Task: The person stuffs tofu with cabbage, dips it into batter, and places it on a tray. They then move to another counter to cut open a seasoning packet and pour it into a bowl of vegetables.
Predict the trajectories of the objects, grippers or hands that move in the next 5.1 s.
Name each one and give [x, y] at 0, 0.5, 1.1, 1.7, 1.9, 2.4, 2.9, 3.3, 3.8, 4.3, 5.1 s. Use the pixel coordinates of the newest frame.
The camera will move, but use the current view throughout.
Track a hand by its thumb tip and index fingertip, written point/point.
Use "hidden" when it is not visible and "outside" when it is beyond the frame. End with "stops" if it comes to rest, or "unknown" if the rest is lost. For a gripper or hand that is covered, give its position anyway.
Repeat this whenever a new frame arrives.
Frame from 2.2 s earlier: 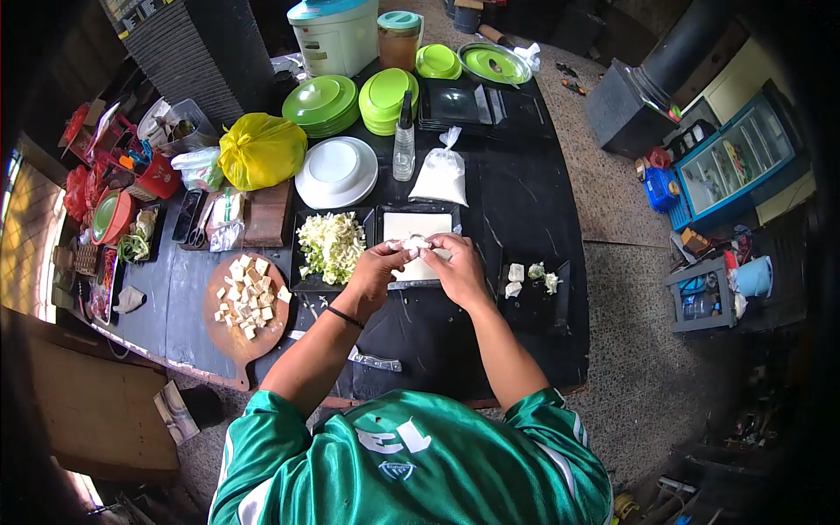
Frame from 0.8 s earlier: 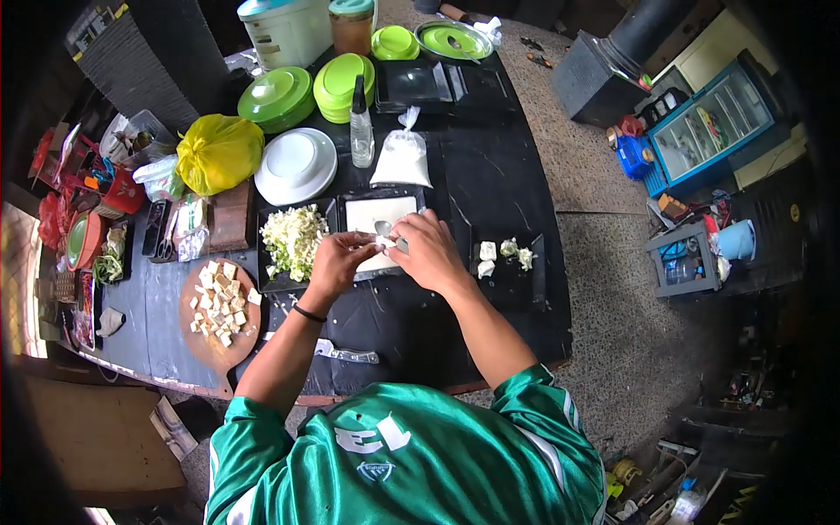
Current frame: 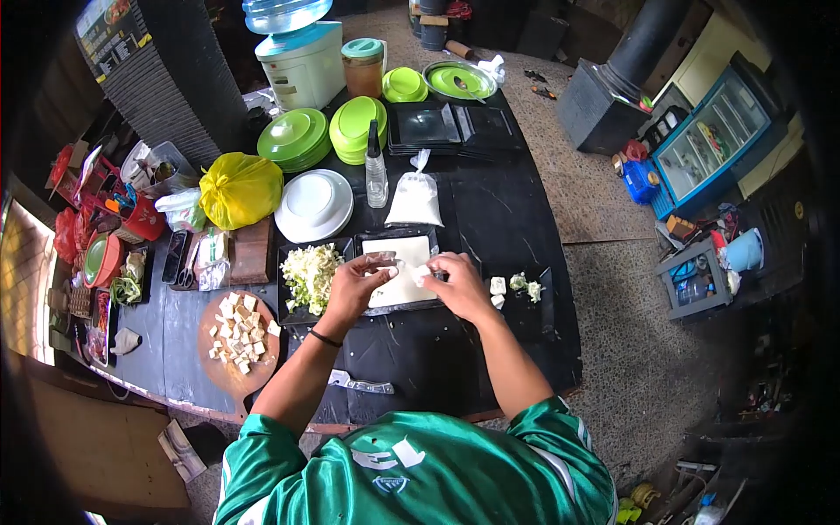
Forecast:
stuffed tofu piece: [420, 274] [530, 317] [499, 319] [501, 321] [502, 319] [498, 318] [498, 320] [497, 318] [495, 314] [497, 315] [500, 327]
left hand: [391, 270]/[391, 262] [397, 286]/[392, 276] [391, 288]/[387, 278] [390, 287]/[386, 279] [390, 285]/[386, 278] [388, 286]/[384, 278] [391, 288]/[387, 278] [390, 286]/[385, 277] [392, 287]/[388, 278] [392, 284]/[387, 274] [379, 280]/[374, 265]
right hand: [422, 282]/[429, 272] [530, 319]/[539, 319] [504, 319]/[509, 324] [502, 326]/[512, 325] [495, 324]/[512, 321] [500, 320]/[511, 322] [499, 330]/[507, 315] [498, 326]/[499, 318] [497, 326]/[499, 321] [497, 332]/[498, 319] [418, 290]/[427, 267]

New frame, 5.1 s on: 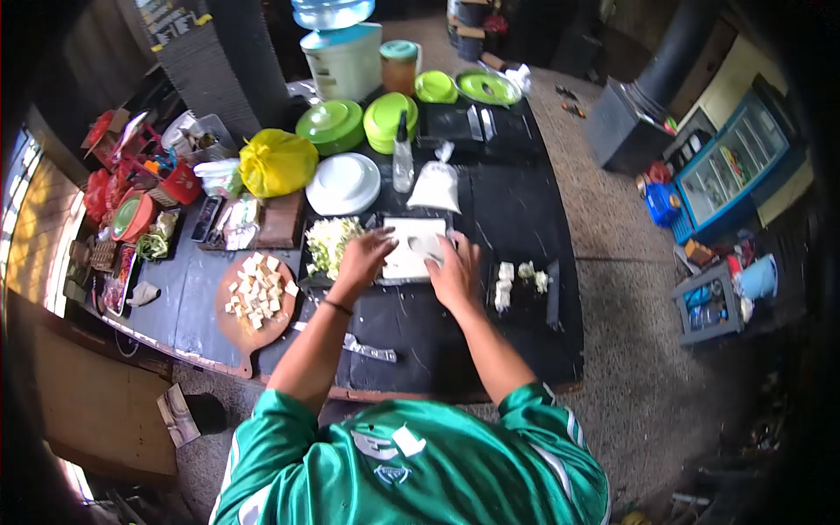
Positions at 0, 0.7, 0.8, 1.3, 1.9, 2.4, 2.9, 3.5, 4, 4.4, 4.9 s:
left hand: [395, 243]/[392, 232] [204, 450]/[205, 440] [206, 485]/[207, 476] outside outside outside outside outside unknown
right hand: [430, 258]/[440, 238] [232, 407]/[221, 396] [207, 441]/[197, 432] outside outside outside outside outside outside unknown

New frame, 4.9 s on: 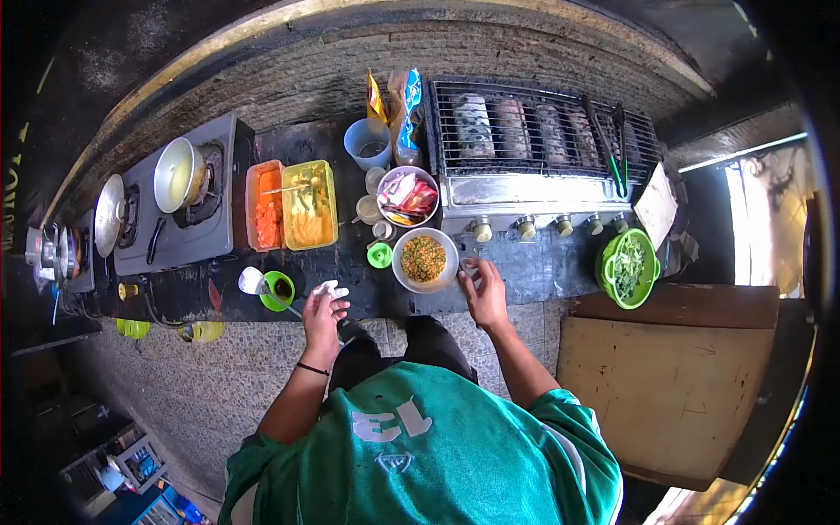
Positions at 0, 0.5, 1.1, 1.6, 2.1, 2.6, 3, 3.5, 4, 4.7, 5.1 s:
left hand: [328, 291]/[331, 284] [331, 288]/[333, 280] [307, 307]/[310, 299] [263, 363]/[265, 355] [236, 482]/[235, 477] outside outside [198, 503]/[196, 497] [154, 480]/[154, 473] [90, 396]/[91, 392] [75, 356]/[77, 352]
right hand: [464, 275]/[467, 263] [448, 239]/[448, 225] [411, 228]/[415, 211] [304, 322]/[294, 308] [217, 442]/[205, 434] [232, 495]/[226, 494] [196, 496]/[190, 496] [161, 451]/[153, 444] [138, 446]/[131, 438] [94, 367]/[93, 357] [78, 336]/[79, 329]

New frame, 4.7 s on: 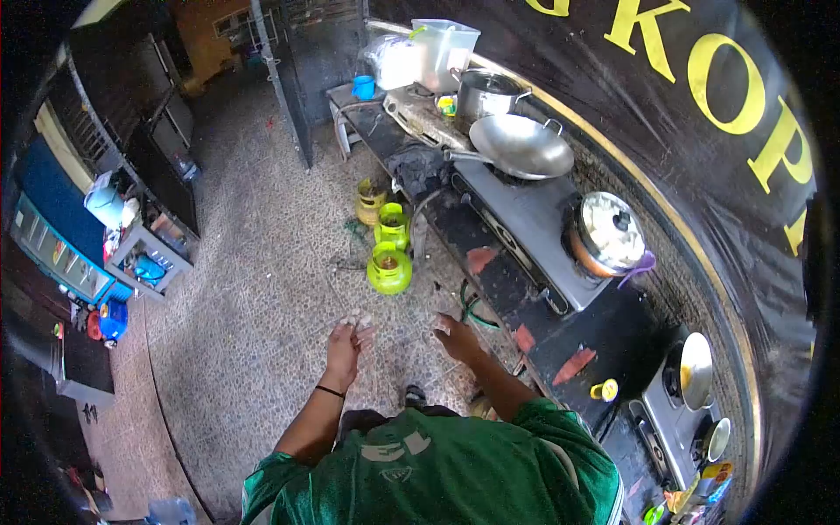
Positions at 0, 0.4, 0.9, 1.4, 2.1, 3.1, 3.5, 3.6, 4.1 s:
left hand: [349, 323]/[354, 318] [371, 214]/[376, 215] [396, 169]/[401, 182] [404, 168]/[415, 176] [407, 169]/[413, 173] [405, 163]/[419, 173] [493, 302]/[498, 334] [511, 373]/[517, 412] outside
right hand: [434, 331]/[440, 312] [424, 227]/[429, 221] [416, 181]/[422, 183] [402, 176]/[404, 175] [419, 166]/[423, 170] [404, 176]/[412, 173] [467, 320]/[495, 324] [471, 419]/[486, 431] outside

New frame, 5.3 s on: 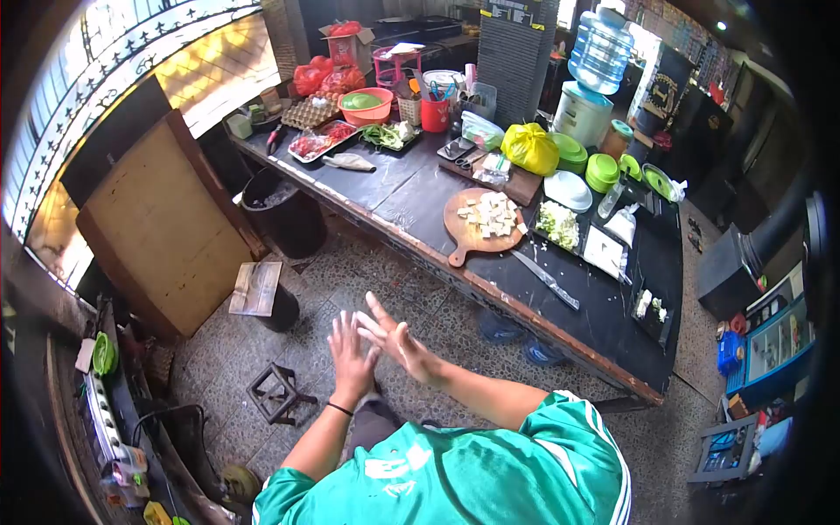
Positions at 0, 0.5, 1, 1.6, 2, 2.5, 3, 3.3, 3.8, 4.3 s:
black-handled scissors: [469, 159] [469, 159] [469, 159] [404, 166] [296, 263] [245, 452] [177, 465] [150, 460] [127, 445] [108, 425]
left hand: [379, 352]/[365, 325] [337, 233]/[339, 221] [326, 192]/[329, 184] [346, 178]/[356, 182] [275, 249]/[277, 246] [237, 464]/[234, 465] [191, 514]/[193, 513] [159, 514]/[160, 514] [116, 496]/[117, 497] [107, 467]/[106, 466]
right hand: [398, 325]/[374, 298] [390, 195]/[404, 186] [449, 164]/[458, 158] [398, 165]/[397, 160] [292, 257]/[293, 259] [250, 453]/[237, 453] [180, 468]/[176, 467] [150, 462]/[147, 460] [125, 452]/[125, 446] [104, 429]/[104, 424]

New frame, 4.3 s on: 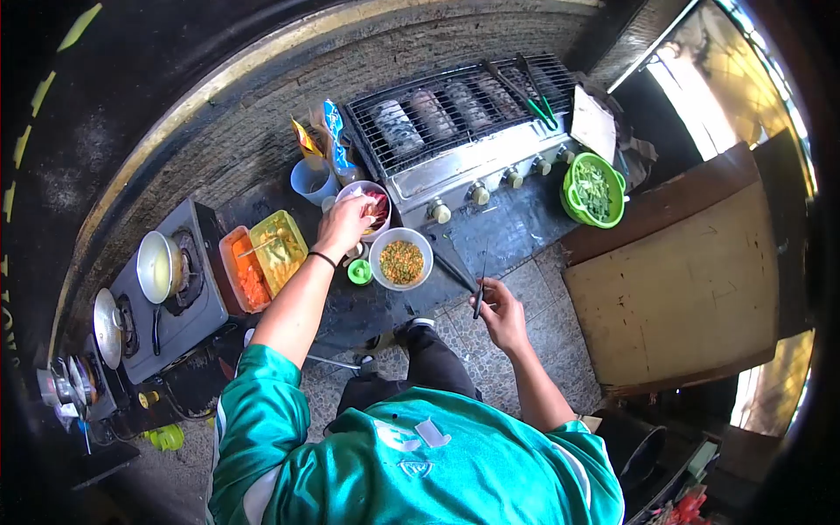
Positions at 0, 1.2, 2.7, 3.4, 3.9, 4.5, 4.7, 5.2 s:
black-handled scissors: [479, 293] [442, 253] [434, 251] [435, 259] [435, 254] [411, 194] [405, 199] [381, 204]
red seasoning packet: hidden [370, 201] [370, 201] [370, 201] [365, 191] [359, 212] [355, 215] [346, 227]
left hand: [370, 219]/[373, 205] [366, 222]/[360, 212] [355, 195]/[349, 197] [352, 211]/[357, 200] [358, 193]/[351, 190] [362, 200]/[360, 199] [359, 203]/[355, 200] [350, 219]/[345, 213]
right hand: [470, 302]/[480, 284] [443, 262]/[442, 247] [438, 260]/[436, 242] [439, 267]/[435, 246] [442, 259]/[437, 241] [433, 201]/[414, 185] [424, 199]/[405, 192] [403, 198]/[390, 203]

